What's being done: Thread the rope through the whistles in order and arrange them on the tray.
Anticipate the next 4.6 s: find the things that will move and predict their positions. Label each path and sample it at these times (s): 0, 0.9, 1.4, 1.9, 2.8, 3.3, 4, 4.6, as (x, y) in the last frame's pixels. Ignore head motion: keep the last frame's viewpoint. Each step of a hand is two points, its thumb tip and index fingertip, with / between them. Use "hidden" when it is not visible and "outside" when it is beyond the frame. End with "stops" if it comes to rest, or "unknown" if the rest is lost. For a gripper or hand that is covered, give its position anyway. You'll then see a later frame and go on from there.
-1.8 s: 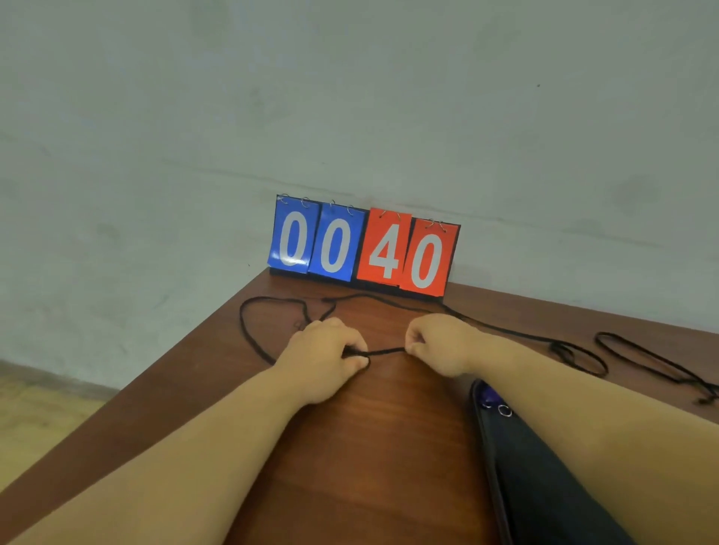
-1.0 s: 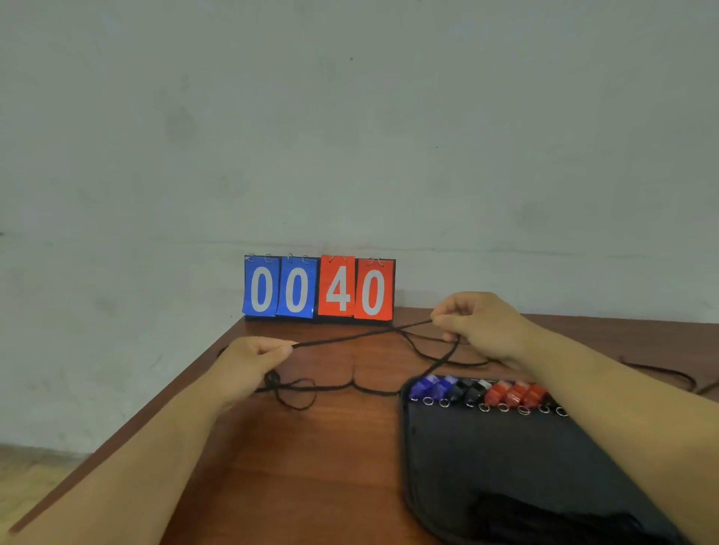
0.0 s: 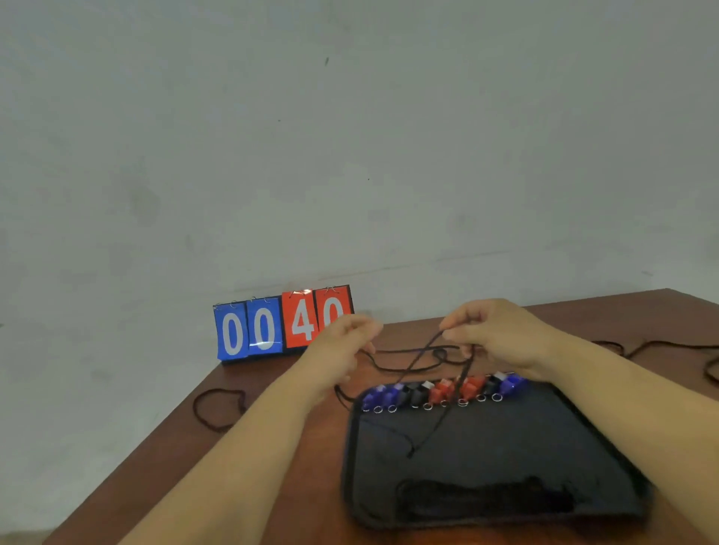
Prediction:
black lanyard cord: (413, 365) (428, 364) (427, 345) (421, 344) (425, 338) (422, 340) (406, 348) (430, 420)
left hand: (377, 322)/(376, 328) (358, 331)/(366, 340) (345, 332)/(354, 340) (340, 334)/(345, 345) (318, 343)/(318, 332) (318, 347)/(320, 326) (303, 336)/(303, 326) (418, 384)/(436, 376)
right hand: (449, 339)/(443, 334) (487, 350)/(482, 345) (489, 363)/(484, 354) (496, 339)/(497, 343) (524, 324)/(520, 325) (527, 334)/(524, 334) (508, 351)/(505, 353) (471, 396)/(470, 390)

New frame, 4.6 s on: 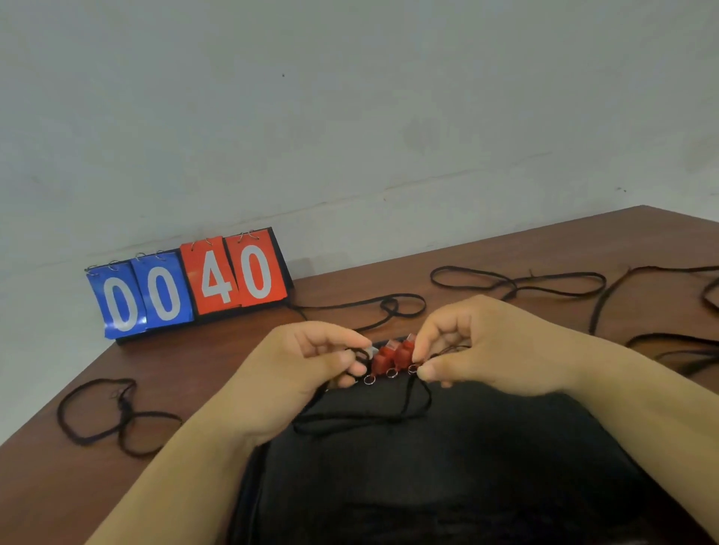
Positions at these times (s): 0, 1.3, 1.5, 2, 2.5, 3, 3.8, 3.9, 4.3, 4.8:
black lanyard cord: (359, 418) (387, 345) (381, 347) (396, 444) (405, 441) (417, 486) (406, 485) stops
black lanyard cord: (116, 418) (116, 418) (116, 418) (116, 418) (116, 418) (116, 418) (116, 418) (116, 418) (116, 418) (141, 431)
left hand: (348, 359)/(370, 349) (346, 366)/(344, 352) (316, 365)/(318, 350) (324, 450)/(336, 443) (358, 430)/(368, 427) (364, 474)/(380, 468) (252, 414)/(264, 391) (190, 425)/(201, 391) (129, 452)/(138, 394) (117, 439)/(112, 447)
right hand: (421, 373)/(418, 365) (434, 333)/(439, 335) (446, 340)/(453, 343) (467, 433)/(471, 429) (442, 420)/(436, 421) (466, 462)/(444, 462) (325, 427)/(316, 410) (260, 434)/(257, 414) (145, 462)/(145, 430) (143, 427)/(142, 437)

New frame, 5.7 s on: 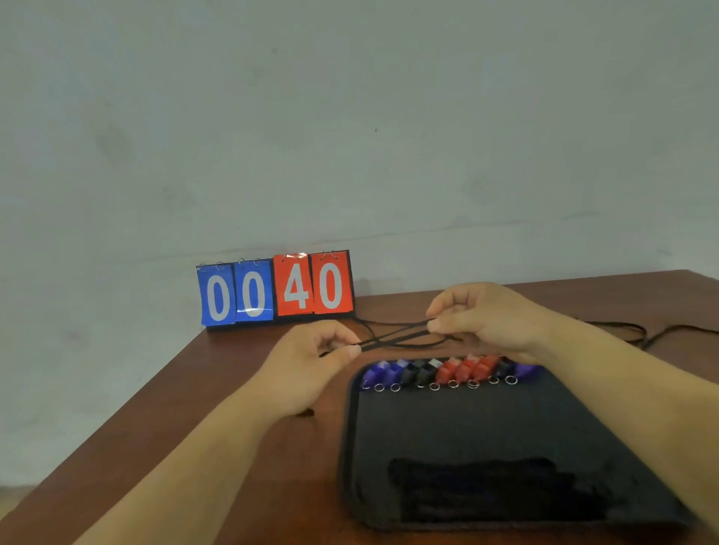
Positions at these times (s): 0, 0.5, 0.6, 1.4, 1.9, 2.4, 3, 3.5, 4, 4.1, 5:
black lanyard cord: (388, 338) (437, 321) (431, 327) (423, 337) (421, 327) (407, 334) (395, 345) (390, 356) (390, 370) (405, 398) (462, 402)
left hand: (357, 347)/(360, 348) (408, 324)/(421, 316) (399, 330)/(411, 326) (379, 326)/(394, 322) (350, 313)/(363, 307) (300, 315)/(300, 312) (290, 316)/(291, 317) (284, 308)/(287, 313) (317, 303)/(318, 296) (351, 308)/(355, 302) (455, 375)/(458, 367)
right hand: (430, 331)/(427, 322) (515, 322)/(515, 312) (513, 323)/(513, 315) (505, 338)/(504, 331) (510, 342)/(506, 335) (511, 337)/(508, 332) (509, 363)/(504, 353) (507, 379)/(501, 368) (504, 376)/(497, 364) (501, 376)/(495, 362) (479, 392)/(472, 363)

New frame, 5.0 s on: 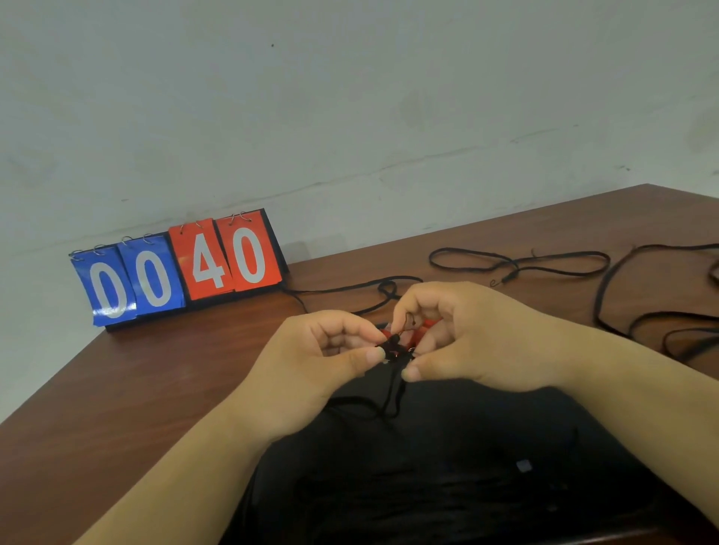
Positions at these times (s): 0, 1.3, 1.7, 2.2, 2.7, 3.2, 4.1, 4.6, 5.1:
black lanyard cord: (388, 388) (365, 382) (343, 312) (356, 384) (358, 378) (395, 391) (400, 421) (409, 455) (401, 451)
left hand: (376, 354)/(379, 342) (354, 338)/(359, 329) (303, 308)/(315, 303) (308, 316)/(326, 313) (305, 316)/(323, 313) (325, 364)/(329, 366) (352, 412)/(354, 416) (355, 448)/(361, 451) (362, 376)/(364, 382)
right hand: (406, 373)/(394, 336) (419, 299)/(419, 297) (451, 294)/(442, 290) (420, 398)/(412, 391) (416, 407)/(404, 406) (467, 399)/(469, 400) (443, 402)/(437, 404) (464, 428)/(450, 431) (451, 363)/(446, 354)

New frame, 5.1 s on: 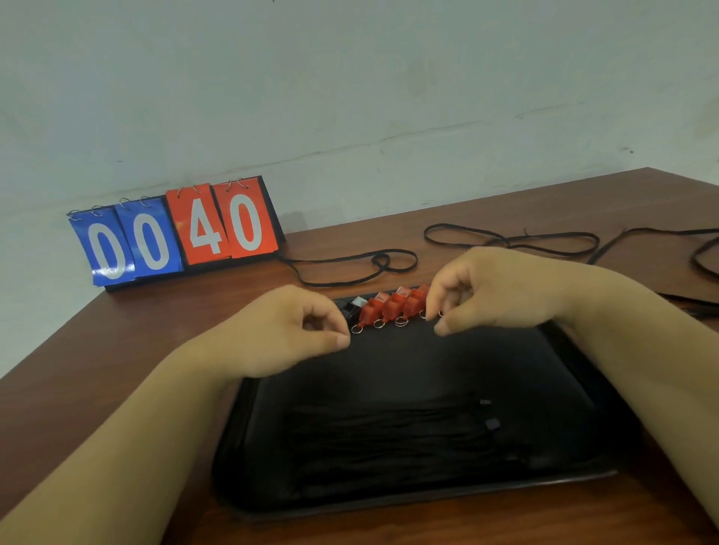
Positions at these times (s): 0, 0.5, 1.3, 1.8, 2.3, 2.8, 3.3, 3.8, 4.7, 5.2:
black lanyard cord: (510, 240) (516, 239) (467, 219) (348, 239) (345, 257) (336, 270) (332, 322) (370, 331) (376, 315) (370, 313)
left hand: (349, 339)/(351, 345) (505, 252)/(491, 236) (432, 190)/(437, 200) (205, 242)/(216, 246) (215, 261)/(210, 254) (195, 250)/(202, 250) (225, 228)/(235, 226) (369, 288)/(366, 275) (345, 316)/(344, 302) (326, 343)/(326, 328)
right hand: (433, 330)/(430, 322) (533, 254)/(533, 232) (498, 225)/(496, 224) (475, 233)/(475, 232) (471, 252)/(472, 251) (458, 267)/(459, 265) (445, 275)/(447, 271) (404, 310)/(398, 278) (418, 285)/(430, 277) (428, 302)/(441, 298)

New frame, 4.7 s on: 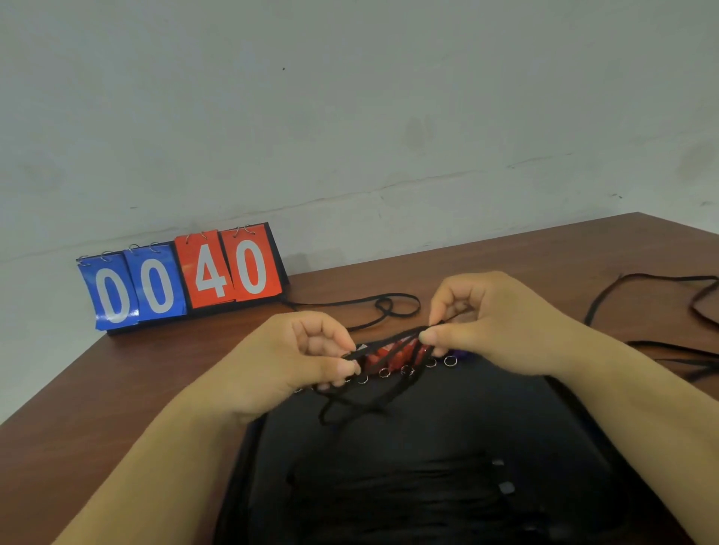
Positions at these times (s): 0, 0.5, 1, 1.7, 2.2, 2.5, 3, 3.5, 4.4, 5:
black lanyard cord: (382, 365) (376, 361) (378, 411) (390, 428) (395, 445) (400, 460) (385, 441) stops
black lanyard cord: (677, 356) (677, 356) (677, 356) (677, 356) (677, 356) (677, 356) (677, 356) (677, 356) (657, 330) (388, 237)
left hand: (352, 369)/(351, 354) (333, 397)/(332, 381) (317, 438)/(317, 439) (300, 419)/(345, 424) (344, 460)/(355, 440) (343, 465)/(354, 453) (373, 413)/(377, 405) (658, 380)/(640, 347) (586, 241)/(604, 257) (262, 230)/(259, 240)
right hand: (425, 338)/(436, 330) (434, 354)/(447, 350) (439, 401)/(441, 394) (439, 414)/(435, 417) (439, 425)/(437, 431) (450, 439)/(443, 439) (474, 373)/(464, 358) (705, 360)/(682, 341) (710, 307)/(703, 312) (475, 243)/(477, 246)

